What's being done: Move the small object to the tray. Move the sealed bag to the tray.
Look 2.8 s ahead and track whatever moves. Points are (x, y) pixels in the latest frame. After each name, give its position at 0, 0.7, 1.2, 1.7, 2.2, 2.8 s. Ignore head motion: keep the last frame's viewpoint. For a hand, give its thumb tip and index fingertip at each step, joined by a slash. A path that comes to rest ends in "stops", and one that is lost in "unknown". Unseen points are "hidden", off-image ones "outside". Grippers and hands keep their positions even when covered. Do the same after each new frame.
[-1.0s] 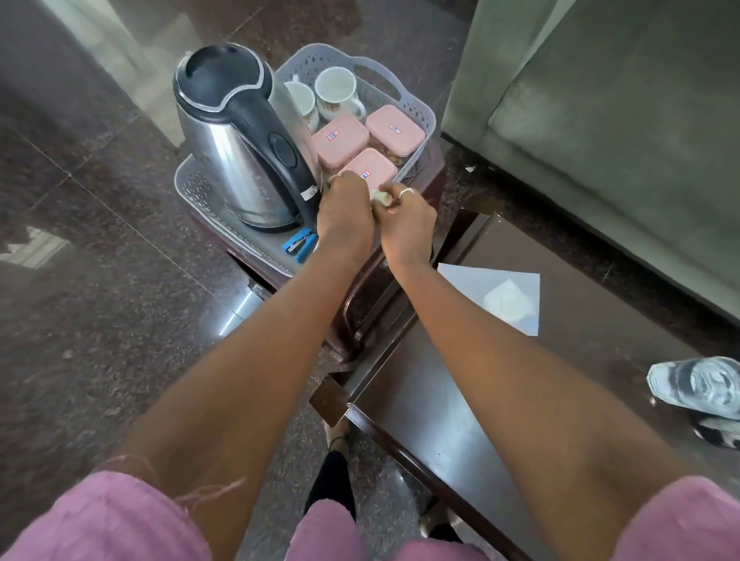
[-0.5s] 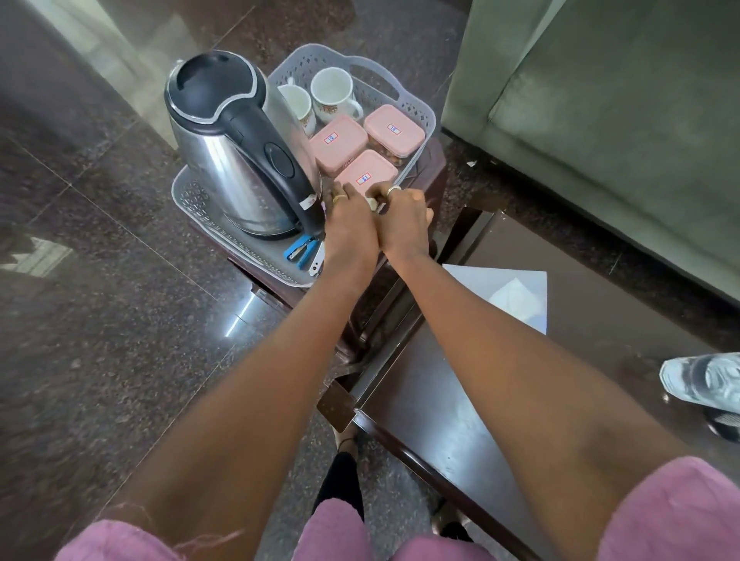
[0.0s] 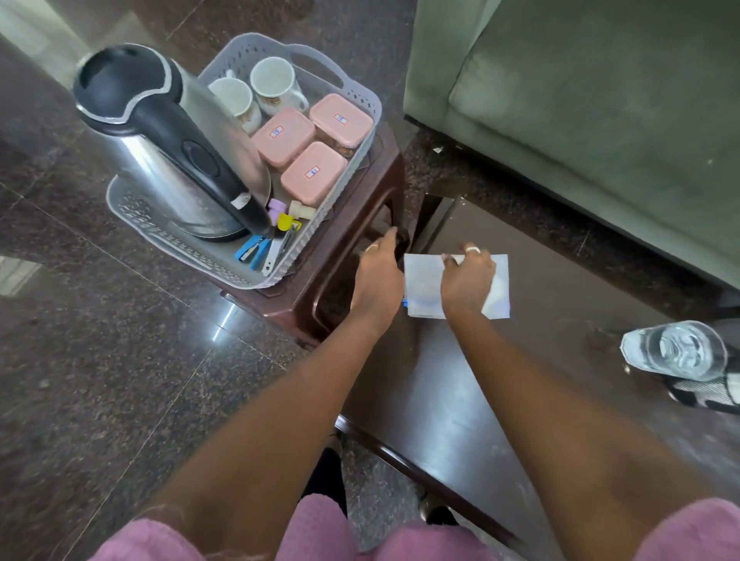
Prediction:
translucent sealed bag with white contents: (456, 286) (458, 286) (395, 148) (321, 129) (311, 133) (319, 133)
left hand: (377, 268)/(387, 225) (414, 274)/(406, 274) (333, 163)/(337, 167) (275, 176)/(279, 178) (313, 147)/(278, 177) (329, 169)/(263, 182)
right hand: (451, 255)/(463, 247) (494, 289)/(506, 294) (462, 149)/(461, 136) (388, 101)/(376, 88) (355, 103)/(356, 103) (361, 164)/(367, 138)

